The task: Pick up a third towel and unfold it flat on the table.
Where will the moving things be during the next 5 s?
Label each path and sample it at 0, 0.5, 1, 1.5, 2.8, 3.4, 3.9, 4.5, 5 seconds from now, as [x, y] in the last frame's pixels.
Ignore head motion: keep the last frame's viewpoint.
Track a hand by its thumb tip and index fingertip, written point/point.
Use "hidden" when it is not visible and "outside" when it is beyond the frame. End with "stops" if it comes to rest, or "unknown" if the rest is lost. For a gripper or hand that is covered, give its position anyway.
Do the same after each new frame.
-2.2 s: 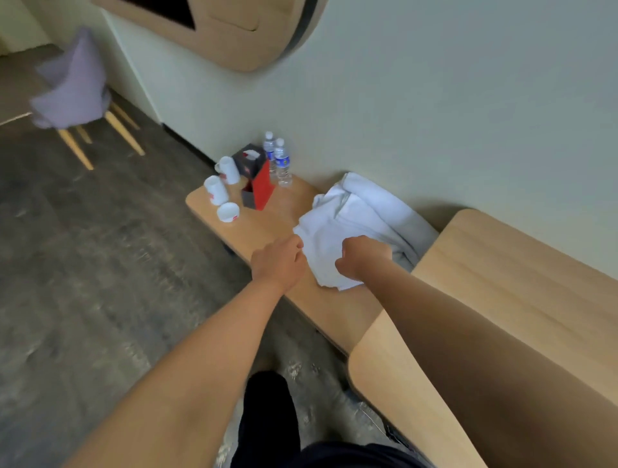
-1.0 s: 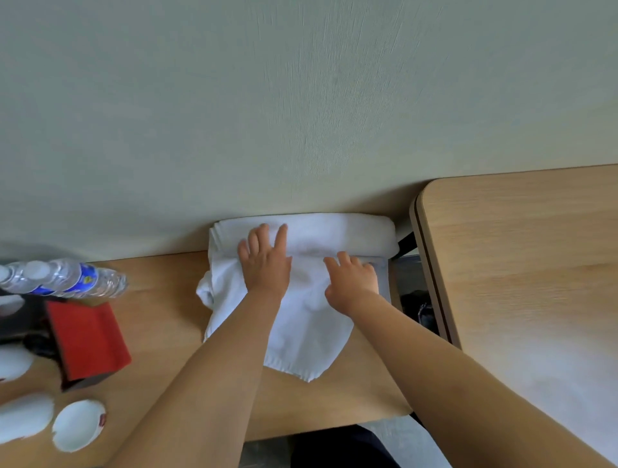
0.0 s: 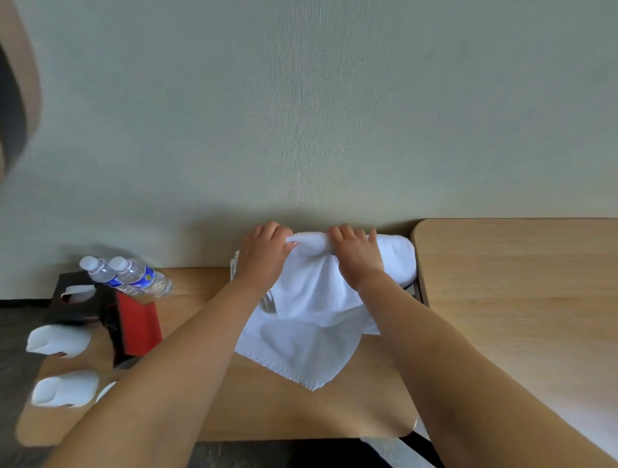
white embossed bath towel: [311, 294] [327, 333] outside outside outside outside outside outside outside
left hand: [294, 241]/[285, 238] [296, 280]/[280, 267] [572, 409]/[484, 351] outside outside outside outside outside outside
right hand: [348, 253]/[335, 234] [350, 258]/[345, 231] [593, 364]/[594, 318] outside outside outside outside outside outside

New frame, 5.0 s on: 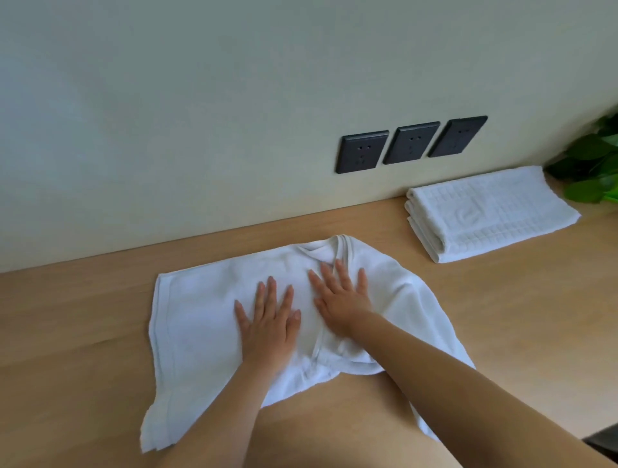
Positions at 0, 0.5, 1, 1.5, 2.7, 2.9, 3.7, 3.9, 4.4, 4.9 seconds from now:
white embossed bath towel: [301, 314] [309, 320] [308, 324] [305, 341] [364, 316] [316, 304] [310, 359] [284, 373] [280, 369] [303, 374]
left hand: [293, 312]/[284, 287] [300, 306]/[294, 284] [287, 348]/[291, 317] [322, 370]/[304, 317] [405, 214]/[393, 193] [377, 276]/[370, 256] [307, 343]/[306, 313] [269, 390]/[268, 354] outside/[239, 402] [222, 414]/[223, 395]
right hand: [316, 296]/[312, 268] [319, 319]/[321, 286] [354, 350]/[342, 313] [345, 358]/[347, 312] [467, 239]/[483, 213] [398, 284]/[395, 262] [358, 347]/[354, 313] [295, 423]/[283, 373] [294, 458]/[262, 387] [301, 387]/[296, 361]

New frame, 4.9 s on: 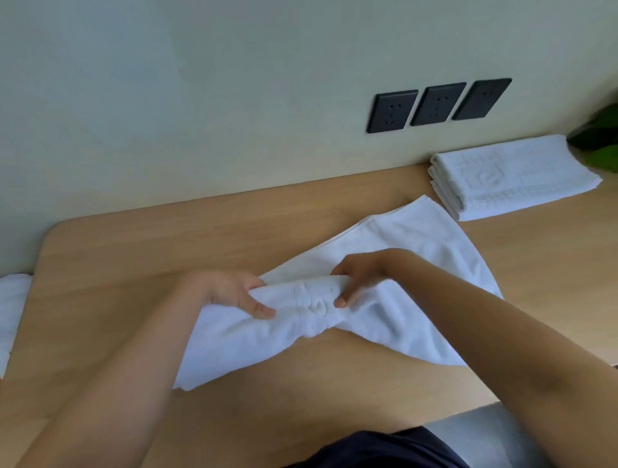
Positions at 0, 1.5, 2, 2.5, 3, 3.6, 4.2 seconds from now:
white embossed bath towel: [338, 294] [368, 250] [348, 273] [317, 268] [298, 319] [290, 296] [290, 298]
left hand: [274, 316]/[271, 309] [270, 230]/[242, 236] [262, 227]/[246, 233] [219, 249]/[212, 253] [189, 373]/[168, 385] [169, 376]/[129, 406] [189, 322]/[166, 319]
right hand: [337, 304]/[330, 290] [329, 259]/[318, 239] [307, 225]/[296, 219] [229, 222]/[234, 237] [215, 284]/[197, 279] [224, 236]/[213, 221] [181, 273]/[164, 262]

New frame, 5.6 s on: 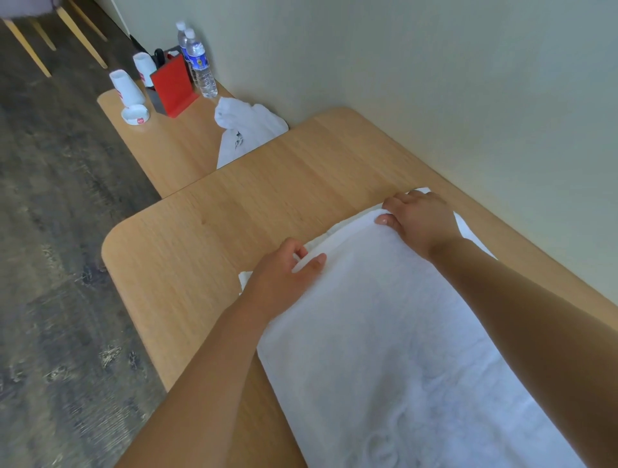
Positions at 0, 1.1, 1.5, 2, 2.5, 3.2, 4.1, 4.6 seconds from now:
white embossed bath towel: [406, 367] [415, 374] [434, 420] [434, 420] [436, 423] [457, 429] [457, 424] [476, 422]
left hand: [324, 253]/[310, 261] [289, 260]/[269, 255] [517, 361]/[518, 342] [598, 433]/[597, 399] [595, 410]/[593, 367] outside outside outside/[576, 452]
right hand: [382, 215]/[395, 213] [424, 209]/[431, 179] outside outside outside outside outside outside

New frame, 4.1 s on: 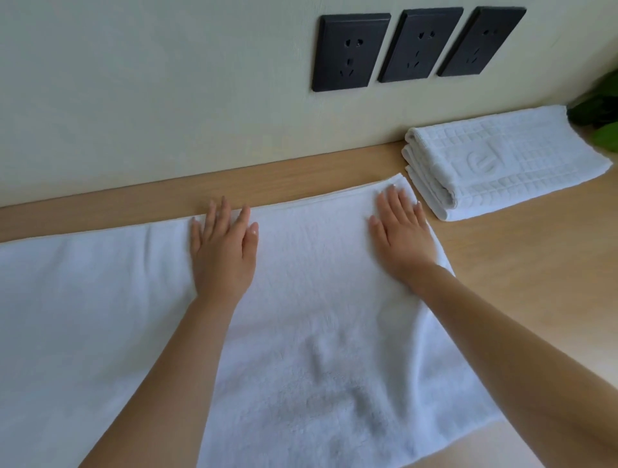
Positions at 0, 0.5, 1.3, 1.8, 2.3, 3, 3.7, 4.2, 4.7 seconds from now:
white embossed bath towel: [246, 333] [234, 329] [234, 340] stops
left hand: [250, 220]/[243, 205] [282, 314]/[271, 278] [260, 357]/[250, 321] [253, 378]/[234, 342] [244, 340]/[222, 308] [87, 413]/[71, 373] [183, 276]/[170, 244] [28, 279]/[13, 253] [336, 304]/[301, 290]
right hand: [377, 215]/[385, 189] [300, 311]/[302, 274] [409, 304]/[417, 268] [380, 346]/[373, 307] [283, 335]/[276, 289] [248, 344]/[245, 299] [197, 259]/[191, 228] [198, 260]/[195, 229] [333, 232]/[315, 212]

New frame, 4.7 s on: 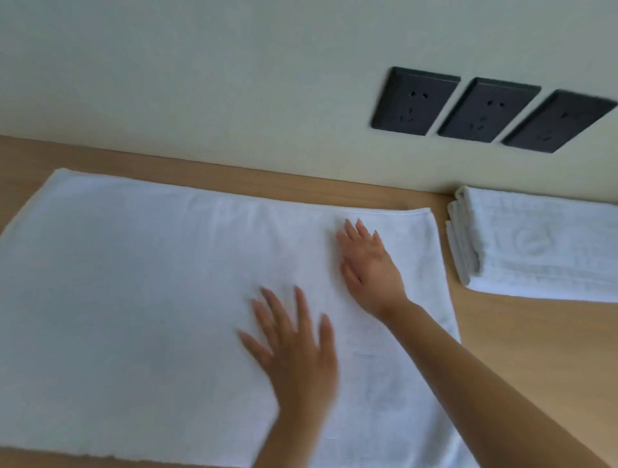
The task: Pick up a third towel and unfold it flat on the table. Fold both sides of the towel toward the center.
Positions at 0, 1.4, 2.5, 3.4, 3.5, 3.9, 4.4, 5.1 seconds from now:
white embossed bath towel: [222, 318] [263, 383] [290, 388] [310, 389] [313, 393] [299, 383] [283, 374] [287, 379]
left hand: [321, 323]/[298, 298] [375, 442]/[333, 417] outside/[414, 441] outside/[309, 442] outside/[309, 456] [300, 440]/[285, 462] [287, 419]/[260, 416] [286, 412]/[273, 439]
right hand: [345, 257]/[338, 234] [406, 328]/[398, 291] [442, 354]/[401, 371] [391, 352]/[377, 345] [392, 357]/[379, 349] [375, 335]/[359, 323] [343, 327]/[338, 304] [355, 318]/[360, 297]

